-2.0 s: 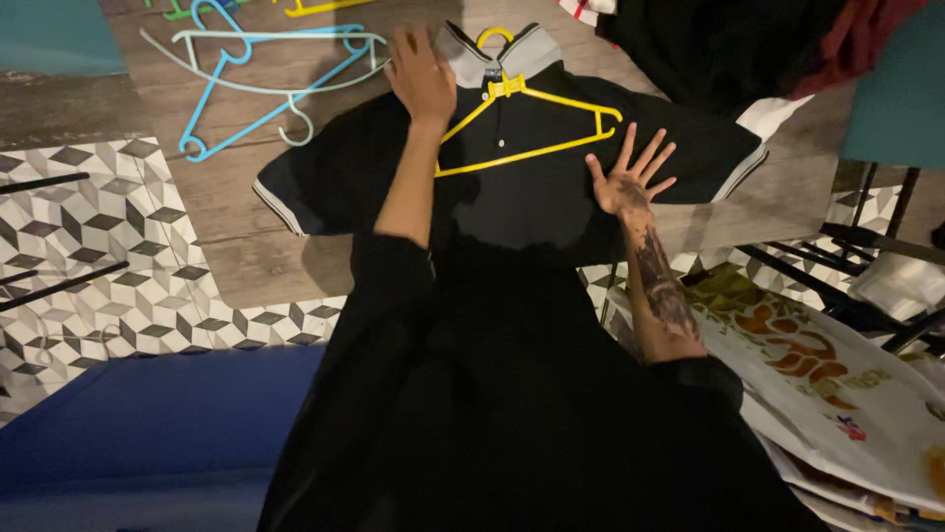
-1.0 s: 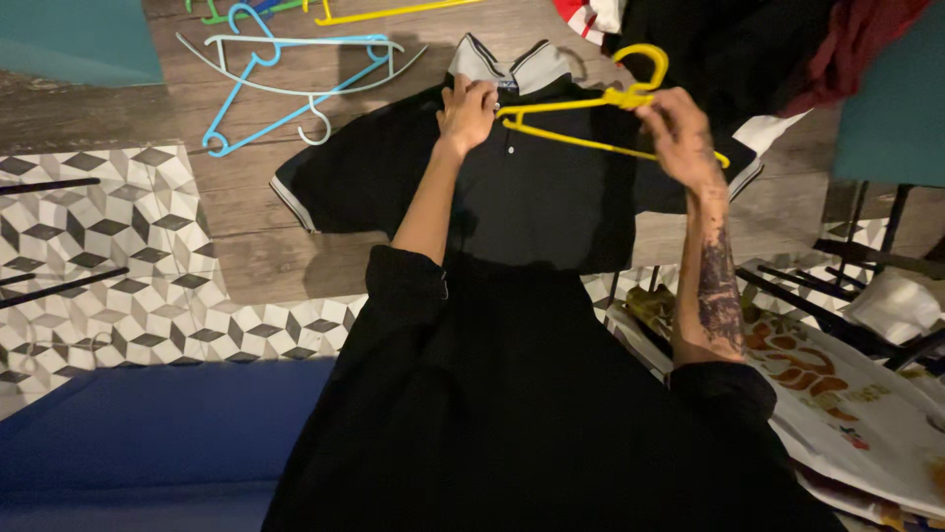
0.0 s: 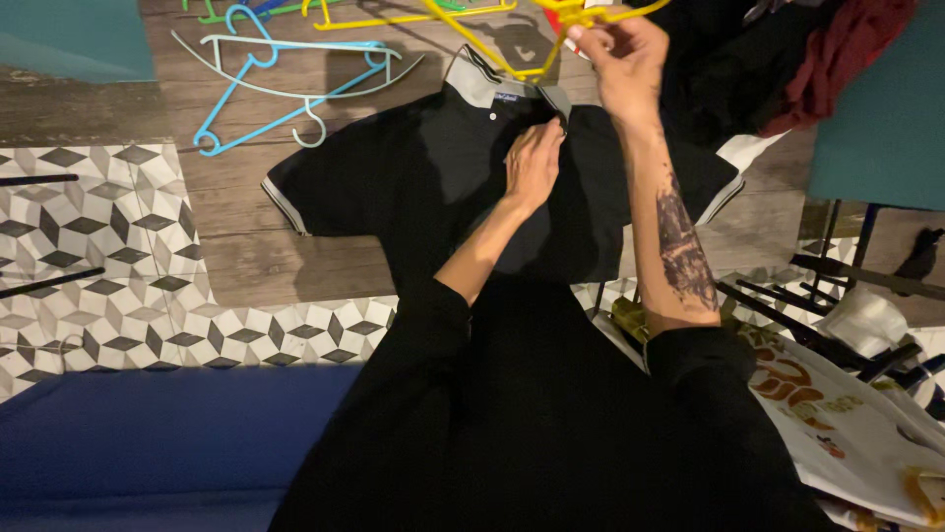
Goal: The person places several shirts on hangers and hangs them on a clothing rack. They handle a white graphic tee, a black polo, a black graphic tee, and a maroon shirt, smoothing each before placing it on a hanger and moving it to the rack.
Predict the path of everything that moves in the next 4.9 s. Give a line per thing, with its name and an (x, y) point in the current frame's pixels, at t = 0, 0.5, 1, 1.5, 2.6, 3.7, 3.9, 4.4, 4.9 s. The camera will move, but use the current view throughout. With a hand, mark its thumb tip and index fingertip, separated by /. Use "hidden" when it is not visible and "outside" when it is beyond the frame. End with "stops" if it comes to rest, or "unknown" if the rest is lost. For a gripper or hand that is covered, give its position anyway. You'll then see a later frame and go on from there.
black polo with gray collar: (495, 185) (485, 188) (520, 205) (519, 192) (512, 205) (493, 203) stops
yellow plastic hanger: (539, 22) (519, 68) (522, 81) (544, 80) (539, 119) (486, 69) stops
left hand: (559, 138)/(560, 122) (556, 138)/(556, 134) (528, 132)/(519, 128) (516, 132)/(479, 107) (437, 119)/(431, 119) (488, 137)/(468, 127) (481, 133)/(472, 124) (477, 126)/(468, 122) (477, 128)/(470, 131)
right hand: (575, 34)/(587, 25) (555, 74)/(562, 58) (564, 88)/(566, 77) (569, 93)/(580, 81) (578, 120)/(587, 101) (495, 134)/(521, 133) (507, 127)/(521, 123) (493, 148)/(504, 138) (506, 136)/(515, 127)

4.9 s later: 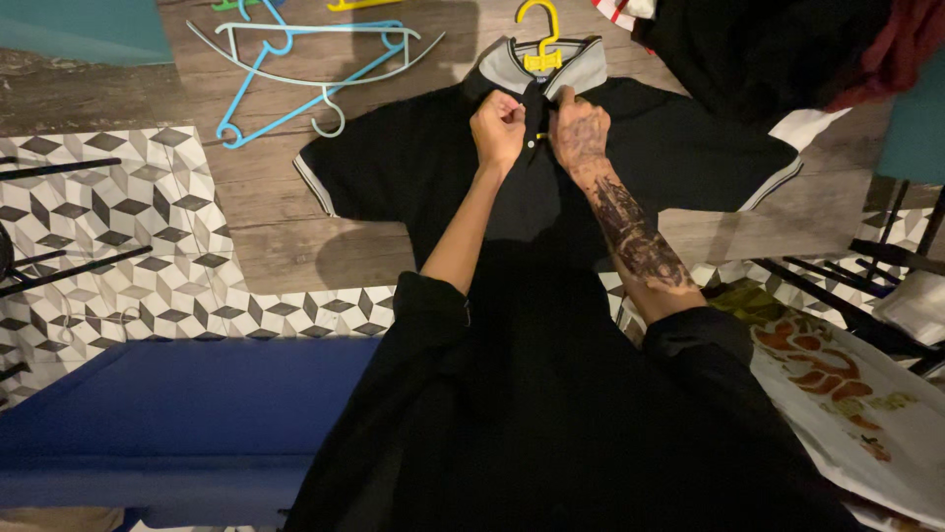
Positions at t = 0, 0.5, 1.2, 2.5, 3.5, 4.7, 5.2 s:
left hand: (522, 105)/(514, 109) (536, 99)/(532, 99) (538, 101)/(537, 98) (518, 123)/(519, 119) (533, 143)/(531, 140) (530, 141)/(530, 138) (502, 87)/(517, 40)
right hand: (553, 114)/(563, 104) (547, 104)/(552, 101) (549, 113)/(552, 103) (525, 154)/(545, 145) (543, 150)/(546, 144) (543, 150)/(550, 137) (565, 94)/(553, 52)

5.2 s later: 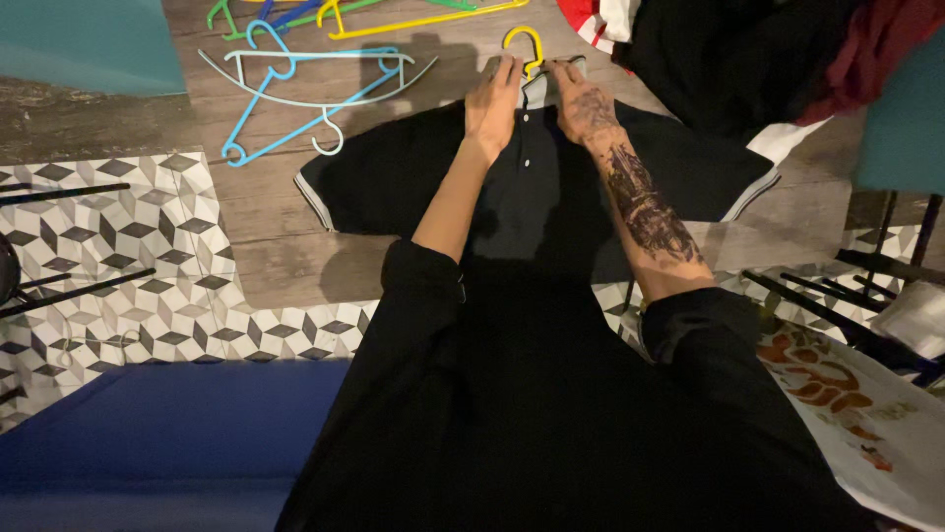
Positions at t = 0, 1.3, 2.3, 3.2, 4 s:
black polo with gray collar: (529, 195) (528, 198) (532, 201) (596, 320) outside
yellow plastic hanger: (532, 52) (532, 52) (532, 52) (680, 235) outside
left hand: (503, 102)/(518, 57) (477, 87)/(471, 97) (478, 143)/(469, 110) (576, 243)/(564, 178) (842, 530)/outside
right hand: (565, 107)/(552, 68) (584, 65)/(587, 66) (580, 122)/(592, 85) (749, 247)/(793, 219) outside

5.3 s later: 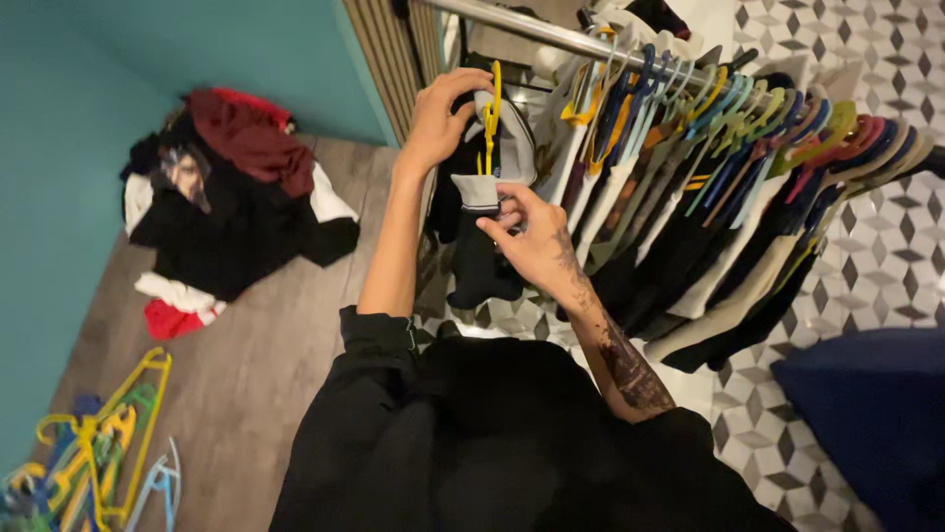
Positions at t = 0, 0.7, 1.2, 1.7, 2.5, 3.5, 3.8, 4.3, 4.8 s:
black polo with gray collar: (480, 244) (483, 234) (492, 248) (465, 295) (445, 327) (409, 259) stops
yellow plastic hanger: (490, 121) (520, 92) (521, 104) (503, 127) (503, 127) hidden hidden hidden hidden
black graphic tee: (214, 214) (214, 214) (214, 214) (214, 214) (214, 214) (214, 214) (214, 214) outside outside
maroon shirt: (251, 140) (251, 140) (251, 140) (251, 140) (251, 140) (251, 140) (251, 140) outside outside
left hand: (474, 110)/(487, 88) (513, 93)/(527, 78) (523, 101)/(537, 88) (462, 203)/(457, 181) (391, 394)/(390, 364) outside outside (4, 215)/outside outside
right hand: (485, 224)/(499, 191) (482, 174)/(505, 152) (484, 172)/(499, 140) (465, 200)/(468, 177) (413, 321)/(430, 299) (38, 330)/(23, 285) outside (27, 191)/(38, 157) (78, 201)/(68, 163)

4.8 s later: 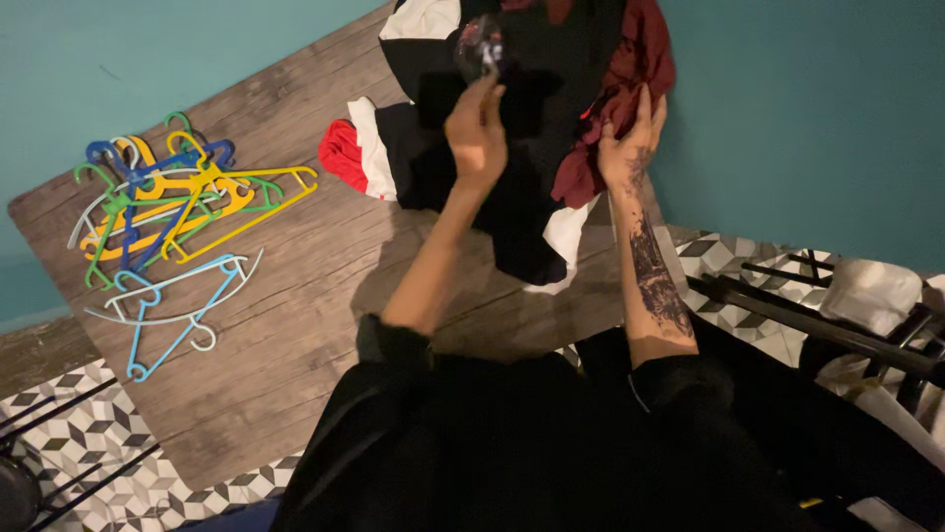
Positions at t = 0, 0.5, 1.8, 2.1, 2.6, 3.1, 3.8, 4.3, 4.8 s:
black graphic tee: (509, 96) (378, 199) (416, 273) (443, 284) (439, 320) (422, 338) (395, 378) (373, 354) (356, 323)
maroon shirt: (620, 96) (593, 72) (666, 126) stops
left hand: (496, 94)/(492, 78) (252, 254)/(260, 216) (319, 357)/(296, 342) (304, 361)/(299, 337) (361, 401)/(358, 378) (355, 375)/(340, 344) (270, 437)/(252, 436) (233, 364)/(211, 355) (397, 370)/(395, 364)
right hand: (607, 125)/(645, 87) (487, 210)/(505, 135) (463, 307)/(480, 287) (535, 334)/(559, 321) (336, 374)/(343, 355) (349, 367)/(351, 344) (436, 382)/(436, 354) (397, 282)/(412, 258) (421, 408)/(439, 361)

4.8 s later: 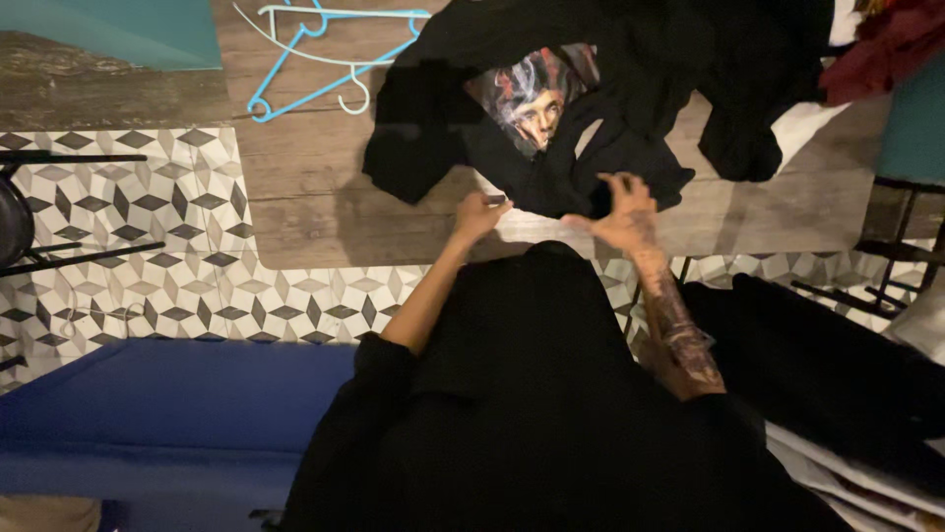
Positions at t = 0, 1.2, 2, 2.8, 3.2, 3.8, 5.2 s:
black graphic tee: (539, 103) (553, 106) (548, 135) (519, 140) (535, 131) (519, 148) (530, 159)
yellow plastic hanger: (436, 19) (436, 19) (436, 19) (436, 19) (436, 19) outside (534, 121)
left hand: (509, 203)/(497, 203) (527, 190)/(523, 186) (489, 209)/(487, 188) (461, 178)/(423, 146) (448, 171)/(425, 142) (457, 154)/(429, 121) (426, 179)/(399, 144)
right hand: (566, 220)/(604, 176) (558, 196)/(585, 180) (679, 209)/(699, 218) (583, 193)/(613, 155) (610, 180)/(638, 156) outside (624, 214)/(647, 210)

